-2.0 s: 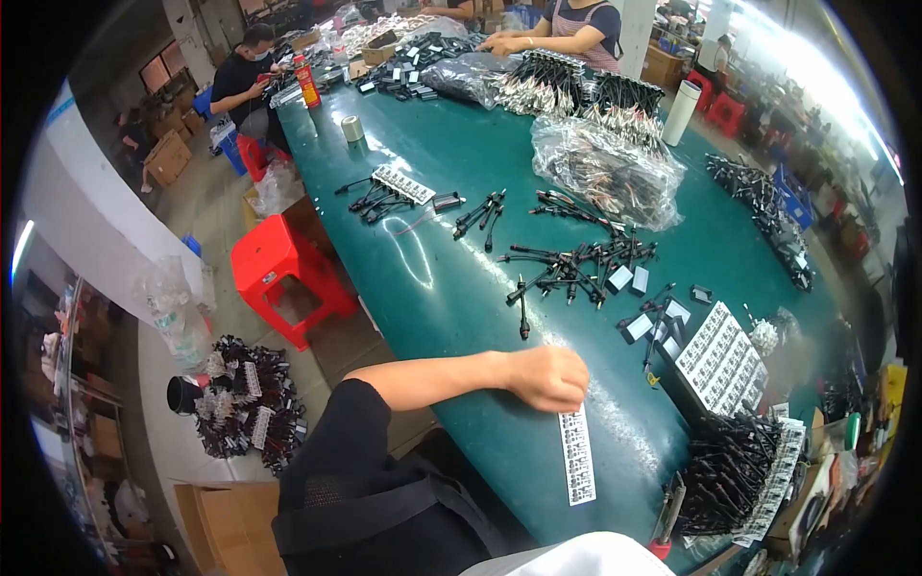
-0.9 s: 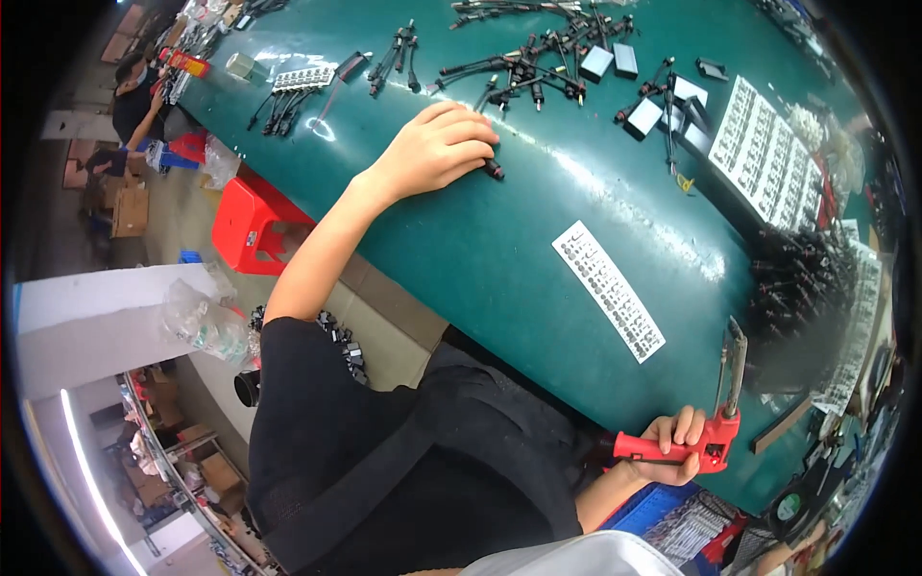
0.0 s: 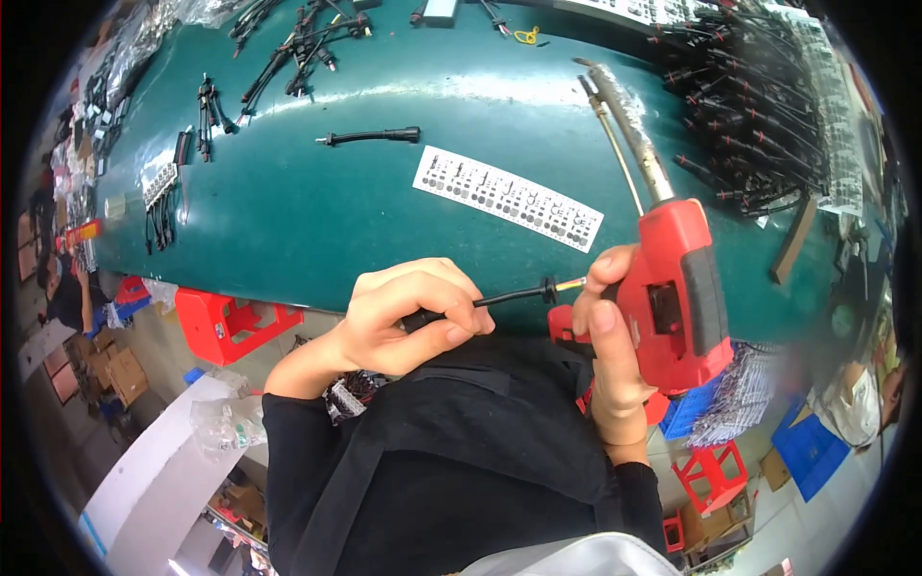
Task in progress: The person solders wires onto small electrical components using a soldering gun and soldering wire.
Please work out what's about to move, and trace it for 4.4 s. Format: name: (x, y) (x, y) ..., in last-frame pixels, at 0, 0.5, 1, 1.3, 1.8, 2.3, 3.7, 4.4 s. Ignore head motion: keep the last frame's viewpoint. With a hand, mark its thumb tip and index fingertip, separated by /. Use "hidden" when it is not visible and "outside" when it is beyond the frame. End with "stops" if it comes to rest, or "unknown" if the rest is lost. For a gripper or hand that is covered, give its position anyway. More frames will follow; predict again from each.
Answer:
red soldering gun: (677, 292) (652, 303) (663, 292) (664, 293) (659, 285) (659, 300) (650, 346) (652, 349)
short black connector cable: (493, 300) (537, 304) (548, 300) (551, 300) (563, 304) (542, 290) (532, 176) (535, 180)
left hand: (471, 325)/(472, 320) (542, 320)/(551, 296) (552, 318)/(555, 289) (558, 325)/(559, 294) (544, 308)/(556, 286) (563, 301)/(575, 274) (548, 178)/(529, 167) (550, 175)/(535, 166)
right hand: (578, 315)/(607, 263) (573, 310)/(643, 226) (583, 296)/(627, 225) (584, 300)/(641, 213) (581, 296)/(630, 216) (576, 289)/(654, 215) (607, 354)/(653, 284) (606, 348)/(654, 283)

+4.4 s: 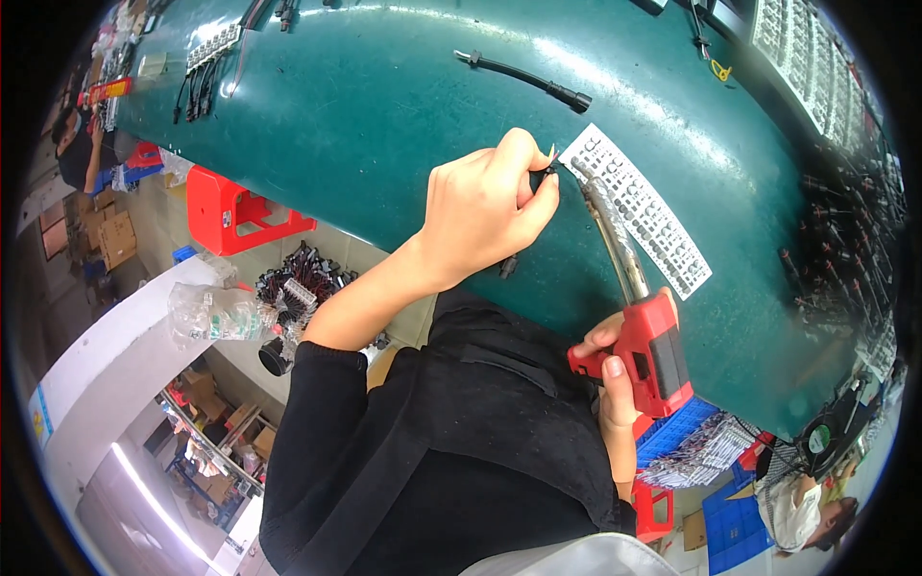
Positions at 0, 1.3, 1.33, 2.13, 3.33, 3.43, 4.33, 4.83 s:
red soldering gun: (651, 348) (732, 319) (732, 317) (739, 311) (651, 349) (650, 348) (700, 358) (727, 338)
white circuit board strip: (641, 206) (623, 198) stops
short black connector cable: (534, 180) (518, 172) (518, 172) (512, 186) hidden hidden hidden (527, 179)
left hand: (550, 175)/(535, 165) (525, 187)/(527, 163) (523, 186)/(528, 162) (513, 190)/(545, 185) (527, 193)/(543, 181) (528, 192)/(543, 181) (530, 190)/(544, 180) (525, 187)/(543, 160)
right hand: (606, 348)/(654, 283) (714, 338)/(736, 258) (713, 337)/(735, 256) (718, 334)/(737, 247) (609, 354)/(649, 287) (608, 353)/(646, 286) (665, 374)/(710, 285) (702, 358)/(735, 270)

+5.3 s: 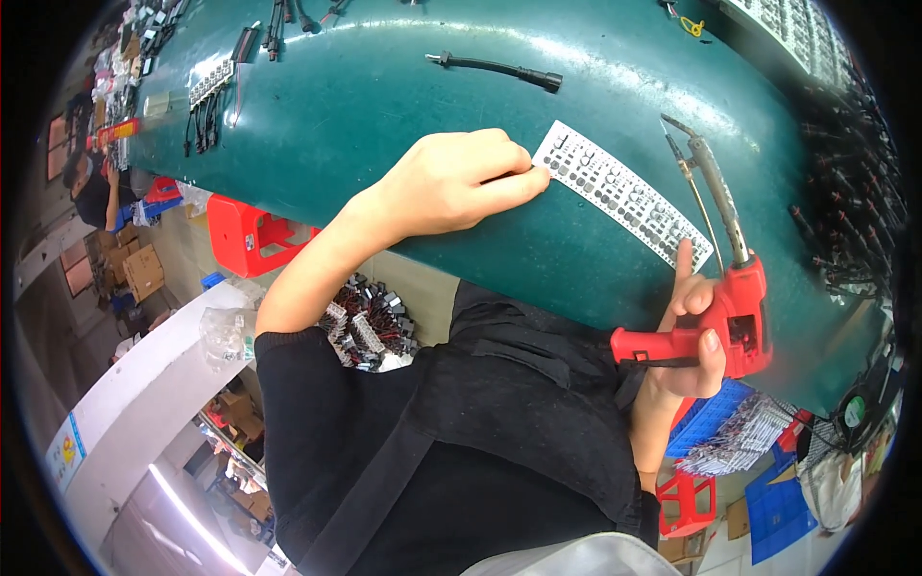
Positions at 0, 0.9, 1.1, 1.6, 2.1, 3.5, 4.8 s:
red soldering gun: (738, 317) (658, 359) (654, 354) (650, 359) (655, 364) (752, 265) (657, 332)
left hand: (516, 183)/(543, 175) (527, 189)/(543, 175) (528, 188)/(540, 173) (536, 187)/(545, 172) (541, 185)/(545, 171) (540, 171)/(552, 157) (554, 149)/(545, 144)
right hand: (713, 340)/(734, 252) (619, 360)/(663, 296) (616, 353)/(654, 292) (610, 358)/(658, 295) (617, 356)/(662, 301) (739, 286)/(737, 202) (611, 338)/(650, 272)

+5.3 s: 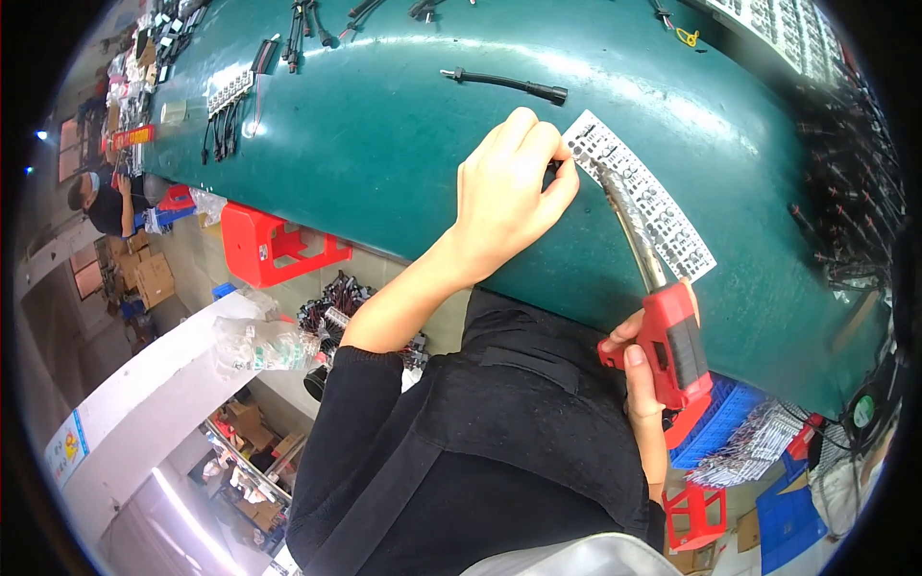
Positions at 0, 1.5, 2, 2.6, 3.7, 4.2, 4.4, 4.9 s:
red soldering gun: (673, 340) (756, 313) (750, 302) (748, 296) (656, 352) (657, 342) (666, 346) (671, 348)
short black connector cable: (550, 173) (554, 170) (525, 158) hidden hidden hidden hidden hidden
left hand: (562, 159)/(557, 155) (564, 158)/(555, 157) (558, 166)/(560, 156) (564, 182)/(571, 171) (563, 183)/(564, 173) (573, 182)/(567, 174) (572, 182)/(566, 177) unknown
right hand: (624, 341)/(666, 278) (743, 340)/(753, 254) (736, 325)/(748, 241) (733, 317)/(722, 265) (622, 350)/(661, 292) (622, 343)/(661, 286) (628, 346)/(669, 287) (630, 347)/(669, 288)

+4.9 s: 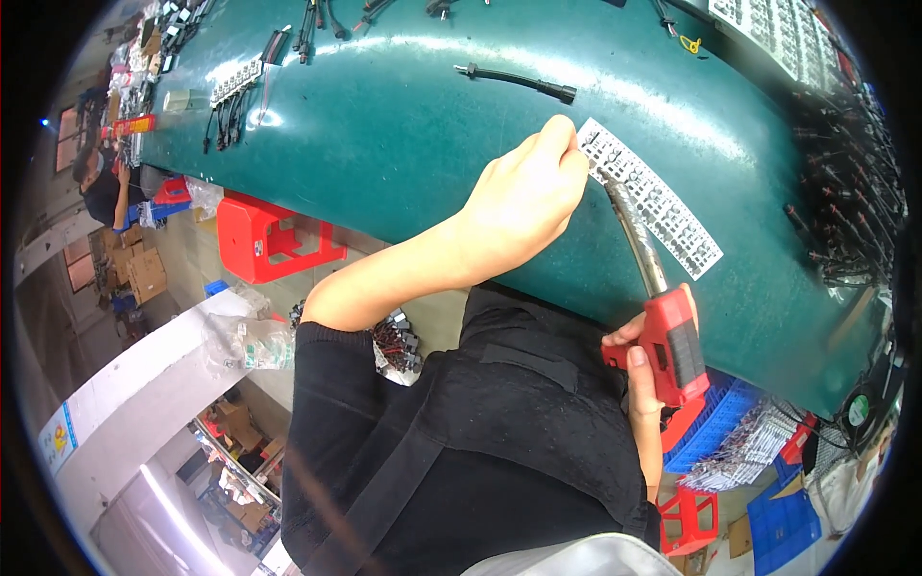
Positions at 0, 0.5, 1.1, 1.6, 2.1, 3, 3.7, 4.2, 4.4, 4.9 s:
red soldering gun: (671, 343) (680, 342) (719, 333) (721, 337) (730, 348) (704, 348) (708, 339) (711, 341) (709, 331) (709, 331)
short black connector cable: hidden hidden outside (377, 3) (431, 143) (654, 338) (658, 327) (660, 315) (655, 326) (650, 329)
right hand: (632, 341)/(669, 284) (643, 344)/(685, 285) (696, 345)/(711, 280) (693, 348)/(726, 272) (705, 357)/(744, 280) (642, 336)/(712, 274) (644, 329)/(680, 291) (651, 330)/(695, 277) (650, 327)/(681, 287) (652, 328)/(682, 291)

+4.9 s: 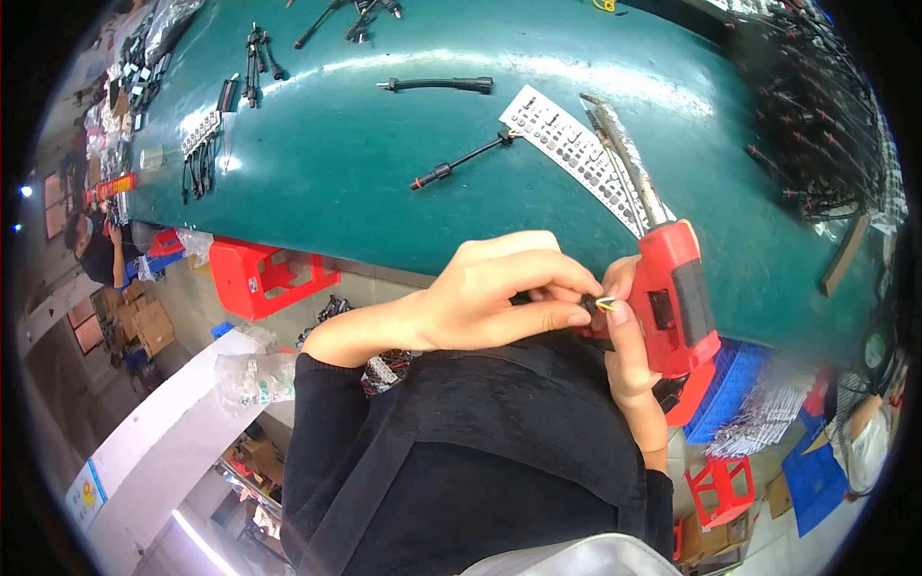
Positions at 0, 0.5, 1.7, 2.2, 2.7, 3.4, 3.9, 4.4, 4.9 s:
red soldering gun: (673, 295) (654, 308) (646, 294) (727, 297) (717, 287) (664, 308) (657, 310) (660, 311) (697, 314)
white circuit board strip: (579, 151) (579, 151) (579, 151) (586, 160) (587, 161) (596, 164) stops
short black connector cable: (583, 304) (464, 216) (454, 220) (453, 218) (457, 213) (490, 214) (495, 217) (501, 223) (502, 222)
left hand: (570, 313)/(587, 278) (516, 151)/(507, 143) (516, 159)/(505, 150) (515, 159)/(504, 151) (519, 159)/(506, 151) (529, 166)/(520, 152) stops
right hand: (609, 303)/(636, 258) (616, 322)/(630, 263) (605, 307)/(603, 284) (700, 317)/(721, 231) (692, 309)/(706, 225) (627, 323)/(661, 244) (616, 322)/(628, 273) (620, 322)/(621, 280) (663, 327)/(701, 242)

